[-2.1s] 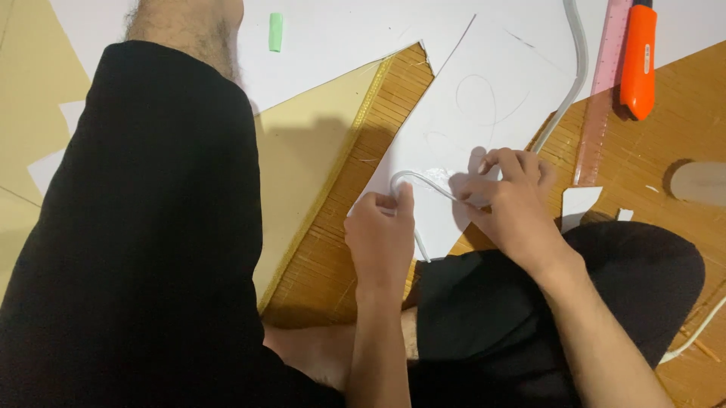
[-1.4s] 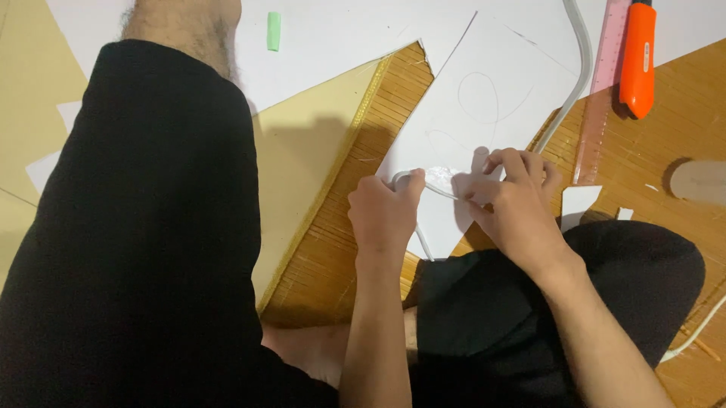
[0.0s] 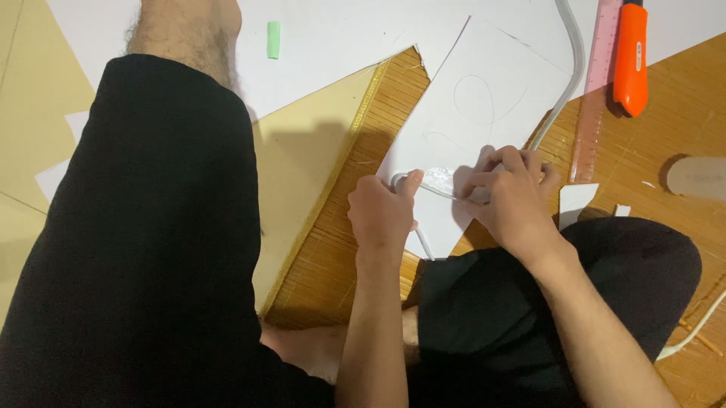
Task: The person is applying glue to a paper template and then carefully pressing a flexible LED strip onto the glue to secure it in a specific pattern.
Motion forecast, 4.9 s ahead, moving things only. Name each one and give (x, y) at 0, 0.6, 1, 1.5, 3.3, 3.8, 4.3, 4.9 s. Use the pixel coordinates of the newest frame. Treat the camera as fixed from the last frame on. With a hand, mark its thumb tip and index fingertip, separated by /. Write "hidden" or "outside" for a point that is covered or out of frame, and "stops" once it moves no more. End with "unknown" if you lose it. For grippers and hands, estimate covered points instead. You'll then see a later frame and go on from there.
white flexible LED strip: (451, 197) (450, 197) (450, 198) (451, 193) (477, 173) (473, 169) (479, 169) (484, 169)
white paper template with drawn pattern: (463, 137) (463, 137) (463, 137) (463, 137) (471, 142) (467, 137) (472, 139) (481, 133)
translucent glue bottle: (699, 178) (699, 178) (699, 178) (699, 178) (699, 178) (699, 178) (636, 185) (523, 198)
left hand: (420, 179)/(393, 194) (434, 184)/(399, 196) (434, 180)/(400, 193) (431, 182)/(399, 192) (390, 169)/(407, 210) (382, 171)/(403, 209) (415, 169)/(376, 168) (431, 197)/(392, 169)

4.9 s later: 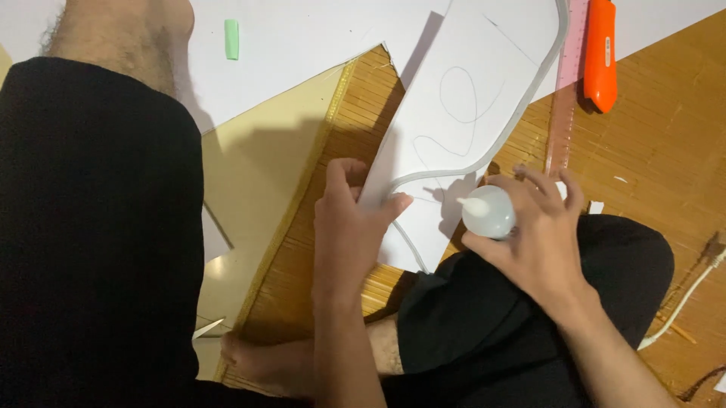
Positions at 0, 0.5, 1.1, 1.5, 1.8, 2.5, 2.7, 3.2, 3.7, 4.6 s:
white paper template with drawn pattern: (454, 134) (459, 133) (464, 133) (463, 134) (463, 134) (451, 141) (449, 141) (449, 143) (446, 143) (443, 144)
translucent glue bottle: (490, 212) (475, 213) (469, 212) (467, 214) (466, 215) (463, 213) (476, 211) (638, 158) (681, 160) (685, 166)
left hand: (405, 203)/(364, 173) (380, 176)/(384, 182) (385, 176)/(387, 181) (385, 176)/(386, 180) (385, 176)/(387, 182) (371, 174)/(377, 178) (371, 174)/(376, 176) (373, 175)/(369, 173) (391, 181)/(397, 167) (402, 183)/(408, 176)
right hand: (463, 244)/(491, 185) (455, 242)/(481, 188) (457, 233)/(484, 187) (453, 222)/(486, 187) (455, 224)/(486, 189) (450, 222)/(482, 193) (458, 237)/(484, 185) (604, 170)/(643, 147) (670, 161)/(674, 164) (536, 191)/(546, 165)

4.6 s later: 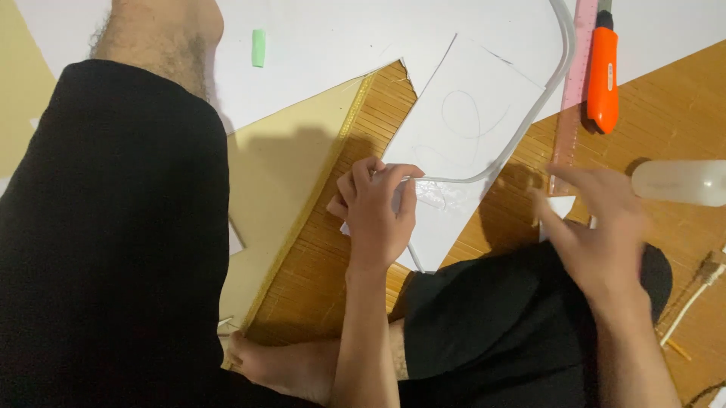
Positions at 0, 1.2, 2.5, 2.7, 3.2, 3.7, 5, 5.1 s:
white flexible LED strip: (456, 180) (450, 204) (449, 212) (449, 212) (442, 207) stops
left hand: (412, 187)/(417, 180) (418, 184)/(415, 183) (423, 195)/(412, 194) (424, 194)/(413, 192) (426, 192)/(412, 191) (426, 194)/(413, 192) (412, 184)/(408, 167) (410, 186)/(407, 167)
right hand: (542, 200)/(552, 176) (473, 217)/(478, 210) (475, 223)/(473, 210) (474, 221)/(472, 208) (457, 219)/(456, 209) (456, 218)/(454, 212) (458, 216)/(463, 181) (457, 216)/(464, 180)

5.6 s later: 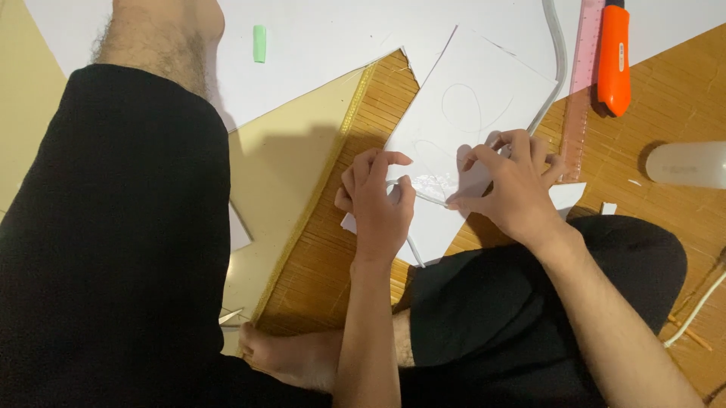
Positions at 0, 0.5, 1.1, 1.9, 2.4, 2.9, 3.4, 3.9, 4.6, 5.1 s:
white flexible LED strip: (439, 202) (438, 202) (445, 194) (444, 207) (447, 205) (448, 198) (441, 202) (437, 200) (441, 193) (446, 186)
left hand: (405, 180)/(409, 161) (407, 174)/(408, 165) (409, 172)/(407, 166) (387, 167)/(395, 159) (406, 178)/(402, 155) (404, 179)/(409, 159) (405, 178)/(408, 158) (405, 175)/(408, 160) (408, 167)/(401, 157) (408, 171)/(405, 163)
right hand: (458, 206)/(465, 172) (457, 205)/(465, 171) (464, 208)/(471, 184) (466, 222)/(464, 209) (469, 219)/(467, 203) (467, 206)/(471, 193) (459, 210)/(464, 199) (454, 204)/(462, 188) (460, 205)/(460, 193) (465, 198)/(467, 187)

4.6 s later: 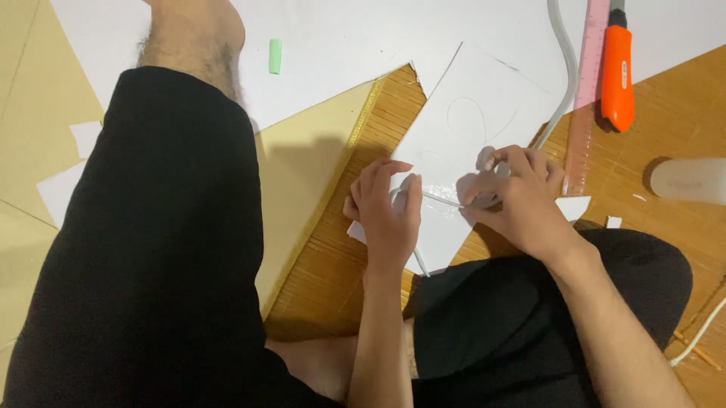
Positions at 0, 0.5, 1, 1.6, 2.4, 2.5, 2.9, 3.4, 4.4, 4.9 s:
white flexible LED strip: (453, 203) (457, 197) (456, 192) (463, 179) (475, 167) (473, 160) (466, 144) (475, 146) (466, 119) (428, 125)
left hand: (421, 177)/(414, 167) (421, 181)/(418, 173) (420, 179)/(416, 170) (424, 180)/(418, 177) (422, 183)/(413, 181) (421, 180)/(413, 178) (415, 173)/(410, 175) (423, 166)/(422, 155) (455, 123)/(454, 127) (424, 119)/(433, 117)
right hand: (470, 216)/(471, 204) (475, 209)/(477, 199) (477, 201)/(477, 194) (479, 184)/(481, 181) (535, 159)/(550, 133) (523, 163)/(541, 138) (504, 180)/(522, 147) (499, 184)/(530, 137) (502, 181)/(535, 140) (507, 179)/(540, 138)

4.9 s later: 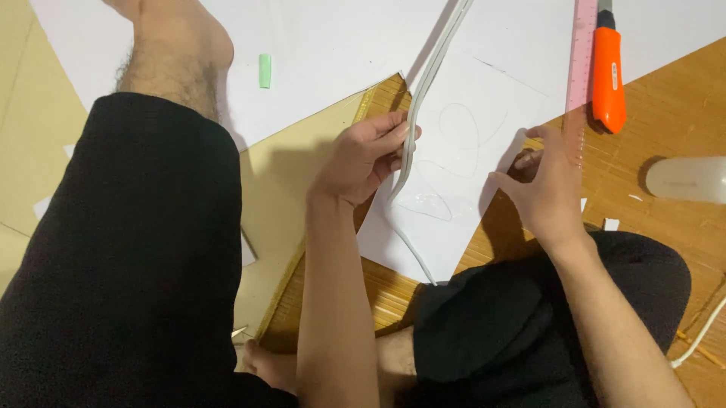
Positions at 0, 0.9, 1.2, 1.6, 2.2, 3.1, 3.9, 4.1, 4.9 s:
white flexible LED strip: (412, 127) (396, 135) (409, 132) (485, 187) (463, 190) (438, 204) (430, 221) stops
left hand: (406, 122)/(418, 119) (391, 140)/(402, 130) (404, 144)/(418, 136) (469, 189)/(471, 190) (400, 174)/(389, 170) (389, 195)/(362, 216) (398, 203)/(361, 214) (400, 205)/(363, 213) (398, 207)/(368, 212)
right hand: (496, 178)/(528, 134) (500, 176)/(529, 131) (502, 177)/(528, 133) (494, 177)/(538, 132) (502, 178)/(501, 151) (454, 217)/(452, 205) (445, 237)/(445, 223) (444, 234)/(449, 222) (449, 229)/(449, 220)

